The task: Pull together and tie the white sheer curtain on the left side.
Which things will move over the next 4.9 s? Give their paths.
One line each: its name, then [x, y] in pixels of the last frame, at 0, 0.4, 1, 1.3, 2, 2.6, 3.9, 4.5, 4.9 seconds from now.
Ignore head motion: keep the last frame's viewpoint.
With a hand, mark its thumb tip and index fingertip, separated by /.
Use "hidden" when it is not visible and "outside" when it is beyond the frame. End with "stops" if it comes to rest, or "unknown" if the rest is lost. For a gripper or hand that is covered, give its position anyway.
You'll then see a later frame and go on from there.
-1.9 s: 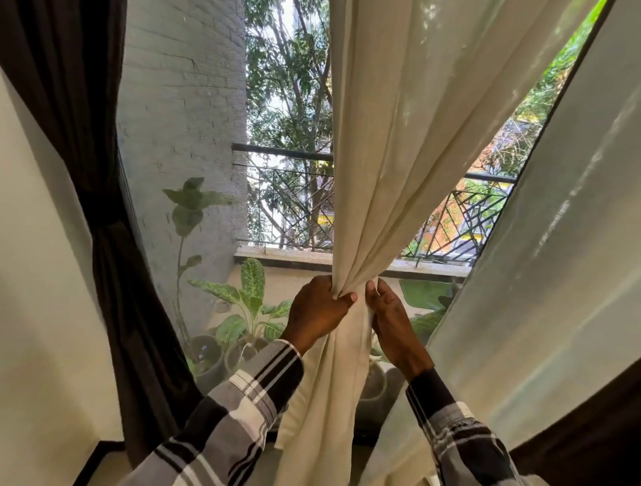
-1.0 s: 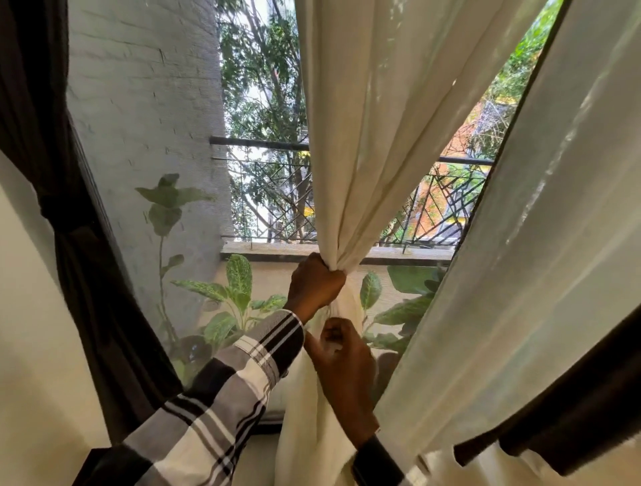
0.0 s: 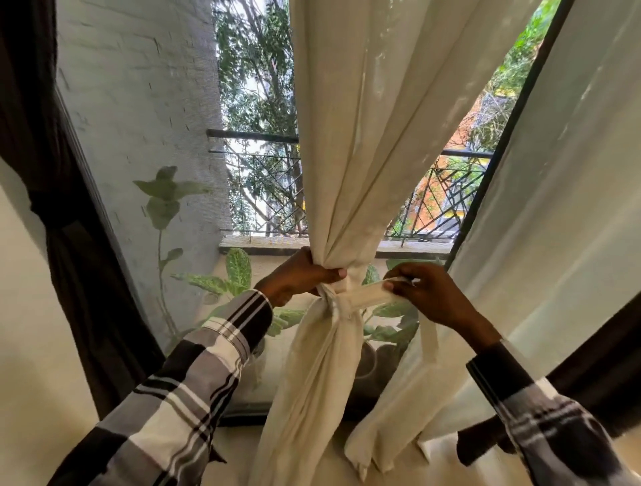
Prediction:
white sheer curtain: [356, 205] [353, 204] [359, 198] [357, 195] [358, 192] [354, 200] [349, 194] [359, 195] [356, 193]
left hand: [349, 273]/[342, 259] [340, 295]/[341, 272] [345, 290]/[346, 266] [344, 286]/[338, 265] [344, 293]/[333, 274] [317, 283]/[318, 294] [329, 271]/[326, 261] [333, 279]/[337, 266] [336, 284]/[337, 268]
right hand: [387, 285]/[383, 286] [367, 280]/[362, 280] [326, 275]/[342, 272] [334, 291]/[327, 293] [326, 304]/[328, 301] [323, 300]/[323, 289] [369, 274]/[367, 268] [343, 260]/[334, 263] [332, 282]/[323, 271]

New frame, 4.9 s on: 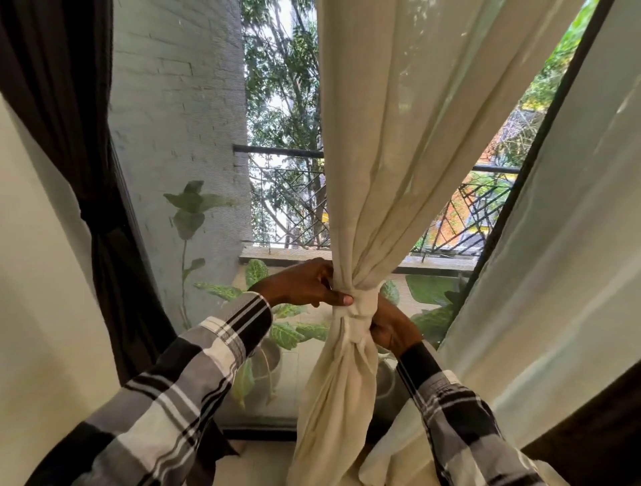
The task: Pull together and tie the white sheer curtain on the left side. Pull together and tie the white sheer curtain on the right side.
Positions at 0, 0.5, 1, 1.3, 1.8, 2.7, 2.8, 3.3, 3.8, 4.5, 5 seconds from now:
white sheer curtain: [376, 210] [370, 213] [367, 214] [368, 216] [372, 219] [376, 217] [378, 215] [371, 200] [371, 166] stops
white sheer curtain: [561, 271] [561, 271] [561, 271] [561, 271] [561, 271] [561, 271] [561, 271] [561, 271] [561, 271] [561, 271] outside
left hand: [353, 302]/[355, 285] [350, 289]/[326, 293] [317, 307]/[303, 309] [344, 315]/[327, 308] [339, 334]/[344, 305] [345, 312]/[341, 288] [346, 307]/[344, 302] [338, 295]/[337, 272] [513, 285]/[491, 238] [547, 213]/[536, 181] [551, 182]/[534, 168]
right hand: [350, 299]/[341, 287] [346, 294]/[346, 283] [346, 293]/[348, 286] [345, 293]/[346, 289] [345, 298]/[345, 290] [349, 316]/[351, 299] [350, 311]/[353, 298] [380, 305]/[397, 285] [536, 301]/[562, 269] [607, 235]/[638, 213] [602, 202]/[607, 217]

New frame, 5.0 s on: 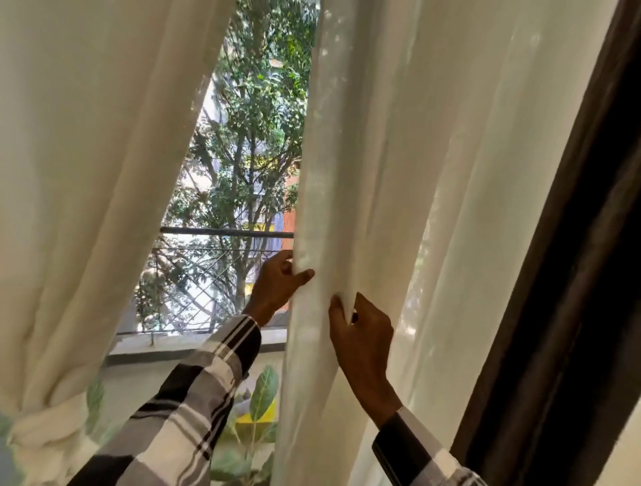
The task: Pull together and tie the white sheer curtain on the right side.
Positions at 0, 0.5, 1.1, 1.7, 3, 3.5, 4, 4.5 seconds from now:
white sheer curtain: [411, 235] [422, 238] [452, 262] [454, 267] [449, 271] [446, 275] [452, 279] [435, 269]
left hand: [313, 273]/[303, 258] [322, 299]/[326, 267] [315, 304]/[319, 261] [362, 306]/[343, 288] [389, 300]/[371, 281] [361, 304]/[357, 284] [363, 311]/[371, 273] [351, 305]/[342, 263]
right hand: [336, 297]/[333, 316] [326, 309]/[323, 313] [373, 292]/[413, 267] [368, 325]/[374, 342] [377, 336]/[381, 348] [454, 324]/[482, 312] [427, 299]/[470, 283] [410, 280]/[444, 267]

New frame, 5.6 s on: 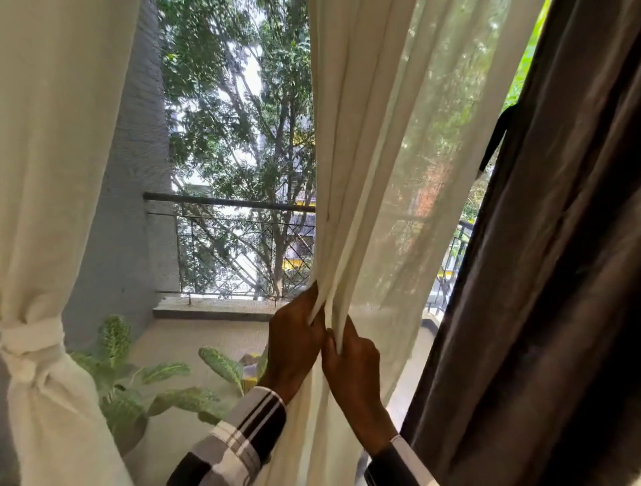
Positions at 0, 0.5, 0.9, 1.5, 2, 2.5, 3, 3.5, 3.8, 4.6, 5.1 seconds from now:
white sheer curtain: [376, 230] [371, 239] [367, 239] [357, 244] [351, 244] [351, 244] [357, 242] [364, 235] [362, 236] stops
left hand: [322, 299]/[325, 278] [328, 299]/[325, 293] [330, 306]/[327, 294] [330, 314]/[333, 295] [328, 312]/[325, 299] [322, 305]/[322, 306] [336, 320]/[329, 296] [353, 319]/[348, 312] [354, 316]/[329, 323] [341, 315]/[329, 327] [338, 319]/[311, 331]
right hand: [327, 330]/[334, 305] [355, 341]/[382, 310] [356, 297]/[368, 295] [330, 356]/[330, 346] [354, 321]/[371, 298] [362, 323]/[358, 312] [362, 313]/[355, 302] [353, 321]/[344, 308] [353, 318]/[347, 308] [355, 315]/[341, 324] [328, 334]/[333, 318]

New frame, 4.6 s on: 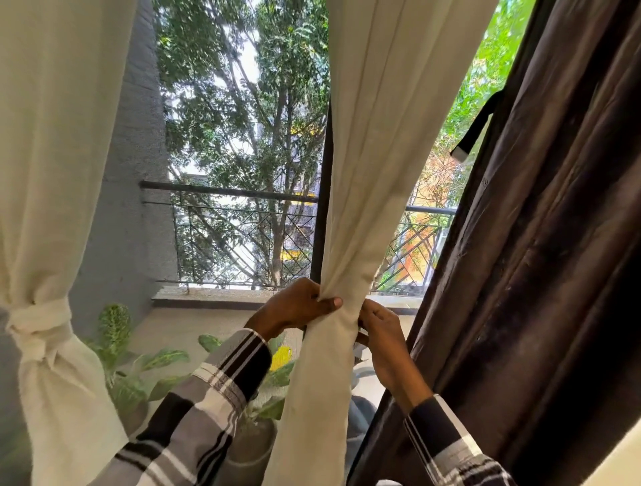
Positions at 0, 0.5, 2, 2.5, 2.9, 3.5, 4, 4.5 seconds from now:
white sheer curtain: [363, 220] [359, 222] [353, 229] [357, 233] [358, 232] [356, 238] [363, 238] [352, 239]
left hand: [343, 299]/[331, 311] [340, 304]/[313, 314] [327, 307]/[318, 312] [336, 314]/[322, 305] [338, 312]/[340, 298] [338, 313]/[338, 306] [338, 324]/[344, 310] [336, 316]/[336, 303]
right hand: [357, 300]/[342, 308] [330, 318]/[335, 303] [330, 321]/[336, 315] [347, 318]/[340, 316] [357, 319]/[355, 331] [376, 327]/[372, 328] [333, 320]/[325, 308] [357, 319]/[359, 317]

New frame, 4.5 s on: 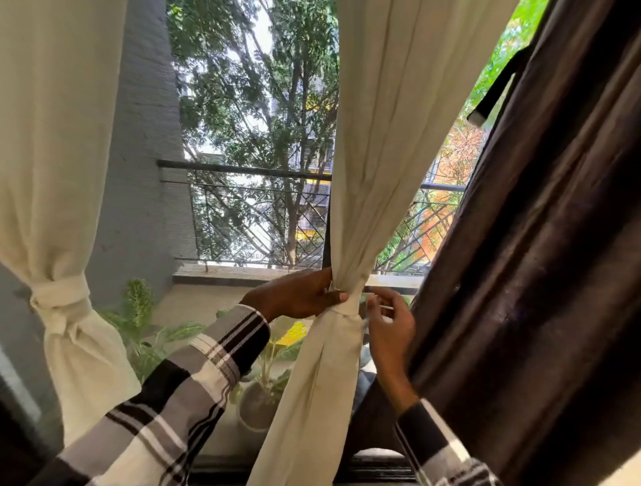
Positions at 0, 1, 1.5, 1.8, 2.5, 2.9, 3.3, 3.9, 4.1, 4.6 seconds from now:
white sheer curtain: [366, 215] [362, 219] [372, 211] [386, 213] [391, 212] [401, 211] [395, 217] [385, 219] [378, 218] [364, 209]
left hand: [348, 294]/[348, 282] [344, 285]/[348, 274] [346, 298]/[349, 291] [356, 306]/[364, 287] [359, 304]/[356, 299] [359, 303]/[366, 293] [360, 294]/[350, 283] [352, 300]/[350, 285] [349, 300]/[346, 287] [320, 289]/[323, 267]
right hand: [370, 299]/[372, 296] [365, 324]/[357, 310] [378, 299]/[373, 291] [362, 299]/[356, 282] [341, 312]/[366, 297] [381, 296]/[381, 294] [376, 297]/[374, 297] [367, 299]/[366, 297] [357, 298]/[359, 300] [348, 290]/[353, 271]

